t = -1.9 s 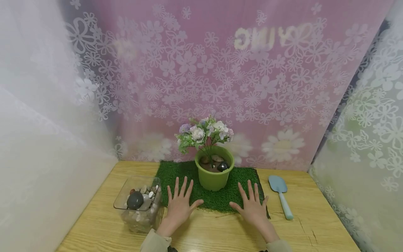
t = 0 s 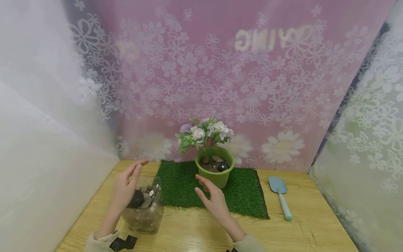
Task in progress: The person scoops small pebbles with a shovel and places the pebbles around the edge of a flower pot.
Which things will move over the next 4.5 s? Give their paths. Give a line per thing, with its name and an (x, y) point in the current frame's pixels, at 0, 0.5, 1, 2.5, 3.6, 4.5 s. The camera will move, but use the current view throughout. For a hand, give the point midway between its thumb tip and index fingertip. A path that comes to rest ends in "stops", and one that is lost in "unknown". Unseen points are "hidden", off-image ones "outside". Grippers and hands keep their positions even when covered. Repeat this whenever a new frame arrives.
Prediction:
clear square container of pebbles: (144, 206) (144, 206) (144, 206) (141, 204) (154, 207) (175, 208)
large dark oval stone: (137, 200) (137, 200) (137, 200) (136, 199) (150, 202) (171, 204)
flat gray-brown stone: (146, 203) (146, 203) (146, 203) (146, 204) (161, 206) (182, 209)
left hand: (150, 163) (126, 172) (124, 183) (129, 185) (143, 188) (164, 191)
right hand: (200, 182) (178, 185) (162, 191) (160, 194) (173, 197) (195, 200)

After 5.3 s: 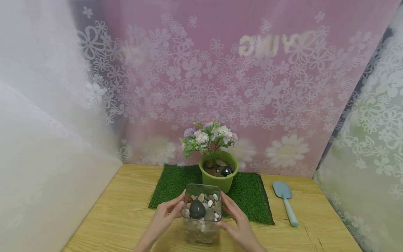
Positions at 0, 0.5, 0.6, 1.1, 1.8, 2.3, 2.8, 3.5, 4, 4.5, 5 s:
clear square container of pebbles: (202, 213) (213, 213) (215, 213) (218, 213) stops
light blue shovel: (285, 199) (285, 199) (285, 199) (285, 199) (285, 199) (285, 199) (285, 199) (285, 199) (285, 199) (289, 198) (290, 192)
large dark oval stone: (197, 209) (208, 209) (210, 209) stops
flat gray-brown stone: (209, 215) (220, 215) (222, 214) (225, 214) stops
left hand: (190, 196) (201, 195) (202, 196) (205, 196) (205, 193) (211, 188) stops
right hand: (223, 205) (234, 205) (237, 205) (240, 206) (239, 206) (240, 206) (260, 188) (292, 190) (291, 204) (295, 204) (299, 195)

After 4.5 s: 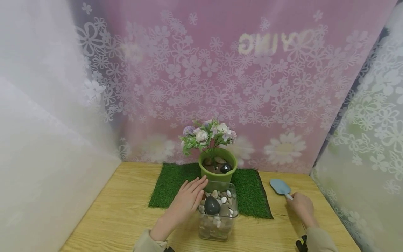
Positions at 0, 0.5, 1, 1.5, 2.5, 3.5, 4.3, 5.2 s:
light blue shovel: (287, 195) (288, 188) (281, 177) (269, 169) (252, 173) (242, 181) (239, 183) (230, 190)
right hand: (292, 200) (296, 191) (289, 181) (280, 171) (262, 172) (254, 179) (251, 180) (241, 184)

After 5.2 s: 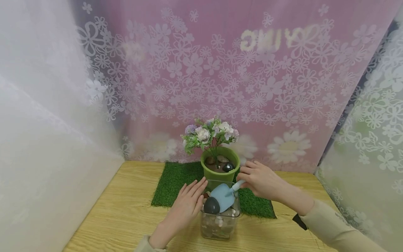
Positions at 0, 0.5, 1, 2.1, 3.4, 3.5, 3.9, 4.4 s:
light blue shovel: (231, 191) (230, 196) (228, 198) (240, 184) (230, 165) (229, 166) (230, 166) (237, 161)
large dark oval stone: (212, 206) (210, 207) (210, 206) (220, 187) (215, 165) stops
right hand: (243, 184) (241, 189) (239, 191) (255, 182) (243, 164) (241, 164) (242, 165) (247, 159)

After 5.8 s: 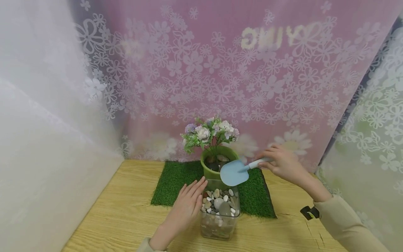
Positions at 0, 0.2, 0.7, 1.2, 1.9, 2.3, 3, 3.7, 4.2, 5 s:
light blue shovel: (247, 167) (242, 172) (233, 175) (226, 181) (227, 186) (224, 193) (234, 182) (244, 166) (244, 160) (242, 159)
flat gray-brown stone: (225, 209) (225, 209) (225, 209) (225, 209) (219, 209) (212, 210) (216, 192) (224, 168) (226, 160) (221, 166)
right hand: (260, 163) (253, 166) (239, 167) (231, 171) (234, 175) (232, 182) (246, 175) (258, 163) (258, 157) (252, 152)

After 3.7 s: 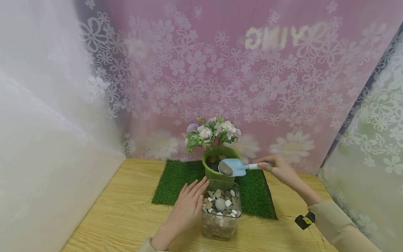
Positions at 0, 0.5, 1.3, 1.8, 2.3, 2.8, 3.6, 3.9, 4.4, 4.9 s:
light blue shovel: (246, 167) (246, 161) (244, 159) (246, 152) (245, 152) (247, 161) (231, 191) (229, 191) (228, 190) (230, 195)
flat gray-brown stone: (225, 168) (227, 160) (223, 166) (223, 166) hidden hidden hidden hidden hidden hidden
right hand: (260, 164) (260, 158) (254, 153) (256, 148) (257, 149) (261, 156) (240, 183) (238, 181) (235, 180) (239, 186)

